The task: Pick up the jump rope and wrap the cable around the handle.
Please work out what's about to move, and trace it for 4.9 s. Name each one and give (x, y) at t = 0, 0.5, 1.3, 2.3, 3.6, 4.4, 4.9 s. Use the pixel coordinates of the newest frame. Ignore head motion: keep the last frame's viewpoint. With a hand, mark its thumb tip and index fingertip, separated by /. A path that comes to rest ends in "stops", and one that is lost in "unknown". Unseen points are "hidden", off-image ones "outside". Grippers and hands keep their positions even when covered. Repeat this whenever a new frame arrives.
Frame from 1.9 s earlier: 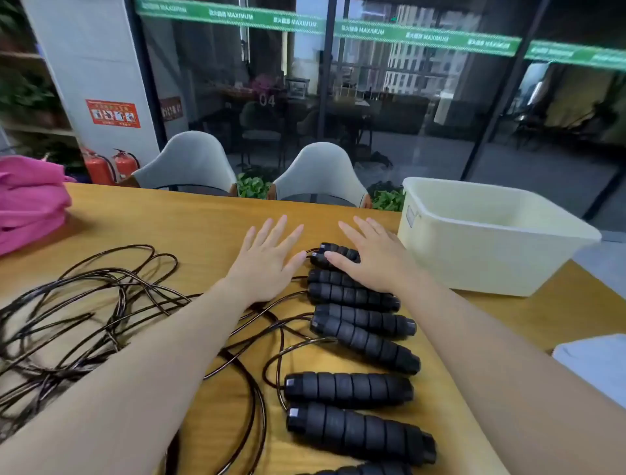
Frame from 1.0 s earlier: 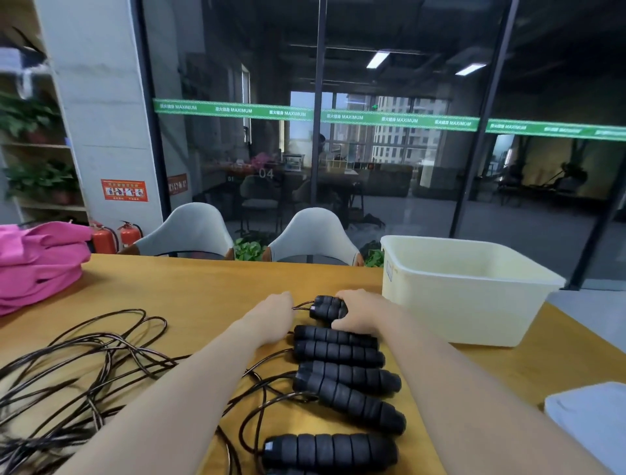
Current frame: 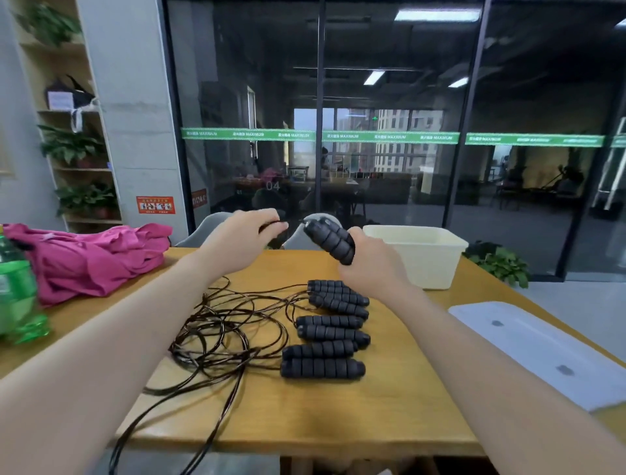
black jump rope with foam handles: (337, 245) (359, 252) (355, 269) (337, 261) (323, 298) (329, 283) (328, 299)
left hand: (281, 225)/(279, 234) (330, 262)/(335, 278) (302, 292)/(287, 301) (320, 260)/(320, 279) (328, 268)/(309, 283) (325, 298)/(309, 309) (341, 268)/(321, 278)
right hand: (343, 262)/(345, 248) (332, 262)/(329, 257) (347, 292)/(350, 283) (326, 287)/(330, 275) (319, 319)/(319, 296) (340, 299)/(340, 268) (330, 317)/(317, 274)

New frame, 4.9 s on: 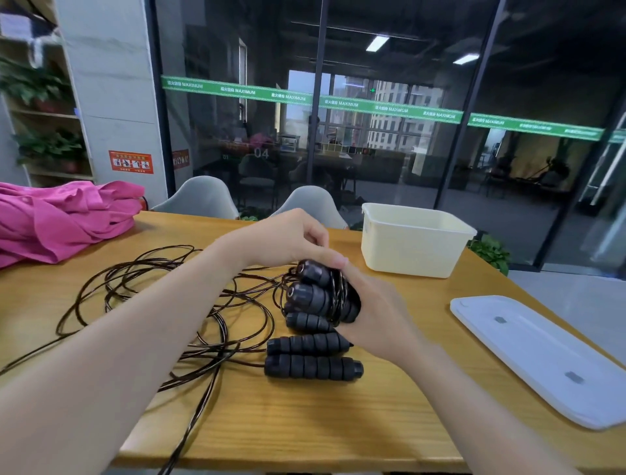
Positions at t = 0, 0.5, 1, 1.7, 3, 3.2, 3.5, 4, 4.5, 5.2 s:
black jump rope with foam handles: (331, 293) (373, 243) (342, 263) (358, 255) (333, 279) (376, 243) (365, 248) (325, 317) (356, 266) (334, 272)
left hand: (350, 257)/(323, 266) (339, 248)/(333, 271) (362, 275)/(332, 280) (330, 249)/(307, 274) (313, 258)/(304, 269) (318, 250)/(299, 280) (341, 275)/(316, 280) (347, 289)/(299, 279) (330, 244)/(333, 271) (354, 275)/(346, 276)
right hand: (329, 312)/(318, 261) (351, 263)/(366, 233) (351, 284)/(354, 270) (335, 277)/(345, 243) (311, 306)/(330, 250) (346, 260)/(360, 243) (354, 268)/(374, 245) (323, 340)/(310, 291) (329, 287)/(342, 264) (316, 300)/(331, 252)

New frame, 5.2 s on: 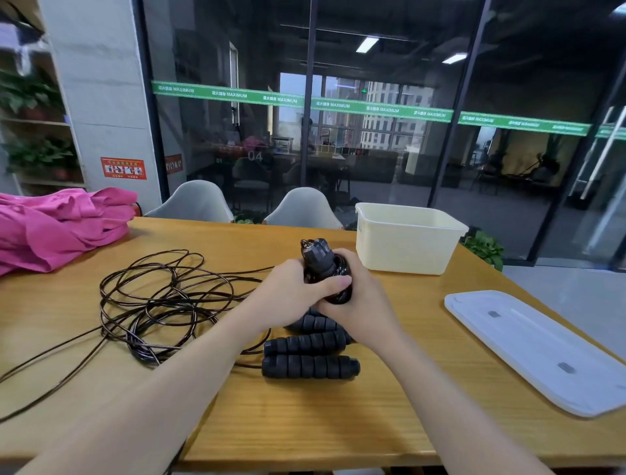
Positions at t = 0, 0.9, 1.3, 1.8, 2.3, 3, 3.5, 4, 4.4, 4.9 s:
black jump rope with foam handles: (328, 271) (359, 269) (341, 285) (343, 292) (342, 275) (346, 281) (346, 284) (345, 288) stops
left hand: (348, 274)/(339, 276) (323, 266)/(315, 235) (261, 203)/(283, 225) (294, 246)/(317, 245) (316, 252)/(319, 246) (323, 259)/(329, 246) (333, 264)/(327, 252) (326, 269)/(328, 259) (314, 271)/(318, 270) (316, 275)/(319, 269)
right hand: (311, 299)/(324, 252) (334, 267)/(340, 253) (328, 269)/(316, 282) (336, 277)/(313, 292) (336, 257)/(312, 269) (330, 273)/(320, 279) (326, 281)/(321, 281) (326, 284)/(325, 281) (323, 291)/(323, 285) (324, 292)/(323, 284)

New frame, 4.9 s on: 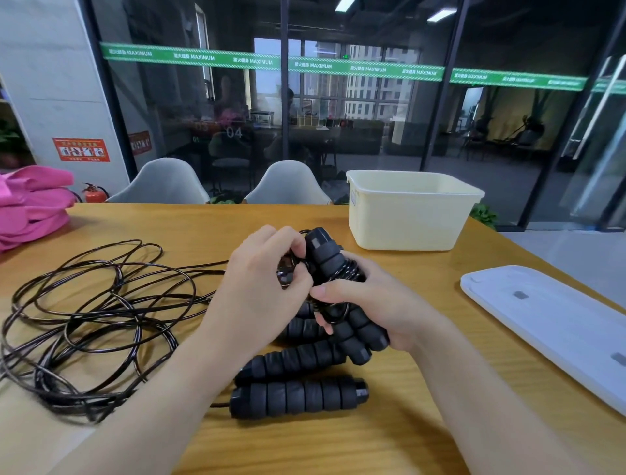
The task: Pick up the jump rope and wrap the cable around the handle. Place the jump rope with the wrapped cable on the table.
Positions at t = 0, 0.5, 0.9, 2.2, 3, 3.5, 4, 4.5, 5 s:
black jump rope with foam handles: (339, 289) (354, 273) (330, 271) (333, 259) (336, 257) (340, 255) (367, 264) (498, 299) (506, 310)
left hand: (301, 267)/(304, 260) (321, 276)/(324, 275) (318, 266)/(319, 262) (312, 250)/(310, 240) (310, 249)/(302, 234) (316, 259)/(314, 260) (330, 262)/(339, 258) (438, 301)/(469, 277) (418, 322)/(428, 316)
right hand: (313, 293)/(312, 280) (323, 287)/(327, 259) (309, 292)/(322, 254) (334, 258)/(328, 232) (323, 264)/(336, 227) (315, 277)/(340, 225) (345, 274)/(360, 232) (459, 291)/(488, 297) (454, 306)/(488, 305)

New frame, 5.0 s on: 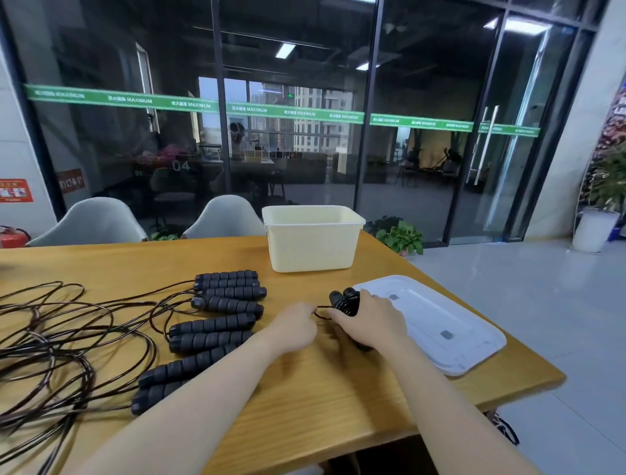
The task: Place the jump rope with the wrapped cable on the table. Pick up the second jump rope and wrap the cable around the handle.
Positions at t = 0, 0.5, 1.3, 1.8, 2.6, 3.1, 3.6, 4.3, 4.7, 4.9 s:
black jump rope with foam handles: (227, 280) (227, 280) (227, 280) (222, 281) (221, 255) (196, 213) (195, 274) (185, 251) (204, 235) (219, 238)
left hand: (300, 324)/(313, 320) (260, 310)/(278, 296) (171, 320)/(192, 317) (202, 262)/(205, 261) (205, 275)/(207, 259) (176, 230)/(178, 198) (123, 250)/(97, 272) (144, 291)/(151, 328) (125, 323)/(111, 364) (84, 303)/(53, 343)
right hand: (326, 308)/(357, 306) (302, 296)/(325, 275) (201, 323)/(205, 310) (227, 277)/(231, 273) (225, 272)/(226, 256) (206, 231)/(212, 213) (209, 303)/(206, 286) (146, 269)/(153, 262) (185, 255)/(188, 250) (214, 260)/(214, 257)

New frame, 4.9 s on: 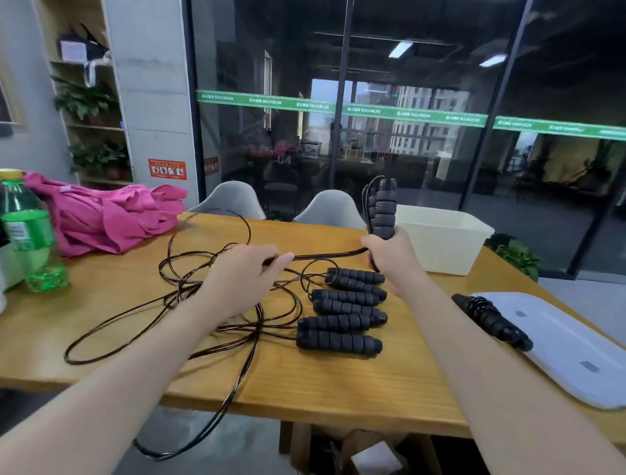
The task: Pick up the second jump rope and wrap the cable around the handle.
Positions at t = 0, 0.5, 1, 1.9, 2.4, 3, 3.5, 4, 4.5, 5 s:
black jump rope with foam handles: (381, 223) (319, 270) (334, 243) (324, 244) (318, 253) (336, 241) (352, 245) (327, 265) (353, 226) (347, 255)
left hand: (289, 255)/(271, 277) (330, 233)/(308, 232) (317, 243)/(327, 244) (339, 246)/(337, 247) (338, 249)/(329, 253) (287, 264)/(291, 264) (329, 262)/(309, 270) (330, 223)/(309, 246) (334, 230)/(328, 262) (355, 233)/(335, 246)
right hand: (366, 241)/(367, 239) (335, 287)/(331, 274) (336, 269)/(329, 252) (311, 278)/(313, 253) (309, 294)/(307, 270) (323, 263)/(321, 246) (350, 266)/(357, 231) (331, 282)/(326, 244) (340, 243)/(350, 211) (339, 265)/(343, 231)

